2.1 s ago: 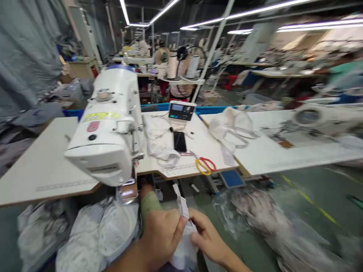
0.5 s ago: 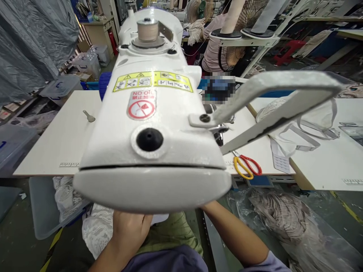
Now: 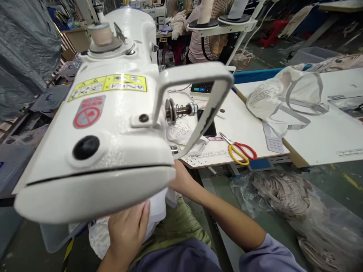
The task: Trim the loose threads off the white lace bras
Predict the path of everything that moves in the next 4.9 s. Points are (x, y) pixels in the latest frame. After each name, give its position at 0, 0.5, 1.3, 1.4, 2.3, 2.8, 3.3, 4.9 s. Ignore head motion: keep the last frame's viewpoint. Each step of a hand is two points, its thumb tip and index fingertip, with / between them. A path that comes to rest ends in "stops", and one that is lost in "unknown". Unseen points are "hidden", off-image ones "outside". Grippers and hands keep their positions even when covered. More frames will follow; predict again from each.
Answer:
white lace bra: (155, 208) (155, 205) (156, 209) (155, 210) (168, 244) (167, 239) (143, 214) outside
left hand: (144, 204)/(148, 196) (149, 203)/(153, 196) (144, 206)/(148, 199) (141, 206)/(146, 198) (152, 231)/(159, 237) (156, 233)/(162, 238) (128, 192)/(129, 198) unknown
right hand: (152, 169)/(154, 174) (155, 168)/(154, 170) (158, 168)/(158, 171) (160, 171)/(160, 174) (179, 261)/(169, 264) (178, 248)/(171, 236) (185, 202)/(180, 187) (131, 238)/(126, 242)

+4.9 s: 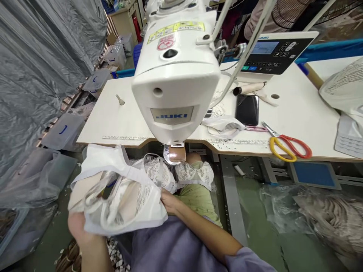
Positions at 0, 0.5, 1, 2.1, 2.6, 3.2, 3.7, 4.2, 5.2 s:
white lace bra: (118, 195) (146, 189) (153, 186) (171, 178) (164, 178) (155, 179) stops
red and yellow scissors: (285, 145) (285, 145) (285, 145) (285, 145) (285, 145) (286, 135) (283, 144) (204, 196) (206, 193)
right hand: (152, 186)/(147, 190) (189, 186)/(189, 183) (198, 190)/(194, 183) (181, 183)/(182, 182) (237, 134)/(237, 135) (291, 133)/(286, 132) (284, 147)/(292, 142) (208, 212)/(200, 184) (206, 205)/(197, 179)

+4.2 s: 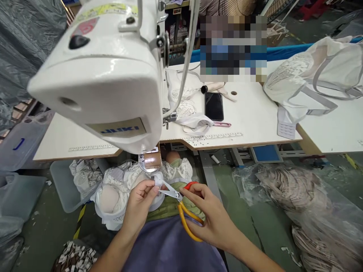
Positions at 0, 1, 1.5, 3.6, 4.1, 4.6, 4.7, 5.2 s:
red and yellow scissors: (183, 202) (182, 199) (181, 201) (240, 129) stops
small pink thread snips: (222, 124) (222, 124) (222, 124) (221, 165) (162, 191) (162, 188) (161, 188) (176, 183)
left hand: (159, 186)/(161, 185) (160, 185)/(162, 184) (163, 189)/(163, 185) (148, 183)/(144, 180) (154, 185)/(149, 181) (155, 184)/(150, 181) (155, 185)/(151, 181) (155, 188)/(152, 187)
right hand: (189, 216)/(177, 190) (186, 209)/(175, 184) (179, 202)/(172, 182) (209, 173)/(207, 178) (159, 193)/(162, 202) (158, 191)/(163, 201) (158, 191)/(163, 201) (177, 183)/(176, 193)

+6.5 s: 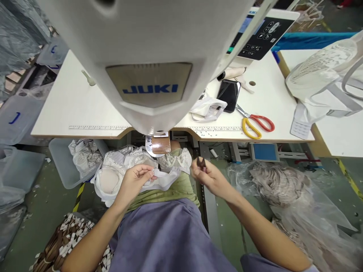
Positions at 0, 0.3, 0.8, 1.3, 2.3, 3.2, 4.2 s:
white lace bra: (128, 181) (129, 178) (156, 185) (184, 187) (163, 170) (158, 164) (159, 165)
small pink thread snips: (201, 164) (241, 134) (234, 121) stops
left hand: (156, 170)/(154, 168) (155, 174)/(154, 174) (231, 227)/(250, 252) (188, 173)/(183, 185) (153, 152)/(161, 146) (149, 151)/(154, 145) (151, 152)/(157, 146)
right hand: (196, 167)/(199, 172) (235, 134)/(233, 136) (203, 197)/(193, 186) (193, 183)/(195, 189) (164, 124)/(166, 130) (162, 123)/(162, 127) (167, 122)/(167, 126)

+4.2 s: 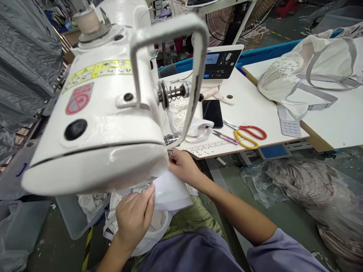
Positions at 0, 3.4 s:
white lace bra: (162, 208) (135, 226)
left hand: (151, 194)/(155, 187) (139, 205)/(133, 195)
right hand: (160, 159)/(161, 162) (225, 181)/(225, 183)

